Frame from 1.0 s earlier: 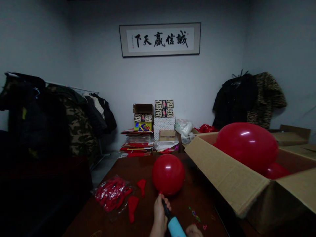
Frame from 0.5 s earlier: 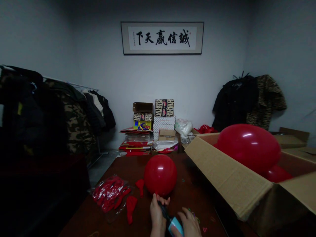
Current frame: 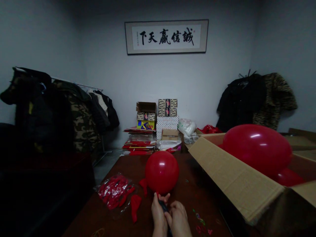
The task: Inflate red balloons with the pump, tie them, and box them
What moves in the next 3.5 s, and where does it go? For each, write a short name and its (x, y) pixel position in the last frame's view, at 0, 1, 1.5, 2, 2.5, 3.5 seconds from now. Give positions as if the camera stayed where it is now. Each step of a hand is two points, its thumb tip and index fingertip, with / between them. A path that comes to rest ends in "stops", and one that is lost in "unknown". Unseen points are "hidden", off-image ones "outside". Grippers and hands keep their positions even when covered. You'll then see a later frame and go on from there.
small inflated red balloon: (162, 172) (158, 176) (160, 168) (169, 177) (168, 165) (170, 182)
light blue hand pump with black nozzle: (171, 223) (179, 228) (182, 233) stops
left hand: (158, 193)/(160, 198) (154, 191)/(155, 198) (160, 189)/(159, 196) (158, 189)/(159, 189) (171, 187)/(170, 187) (177, 189)/(176, 190)
right hand: (169, 214)/(168, 215) (178, 206)/(181, 207) (160, 190)/(153, 183) (162, 184)/(157, 181) (174, 184)/(170, 169) (198, 194)/(190, 180)

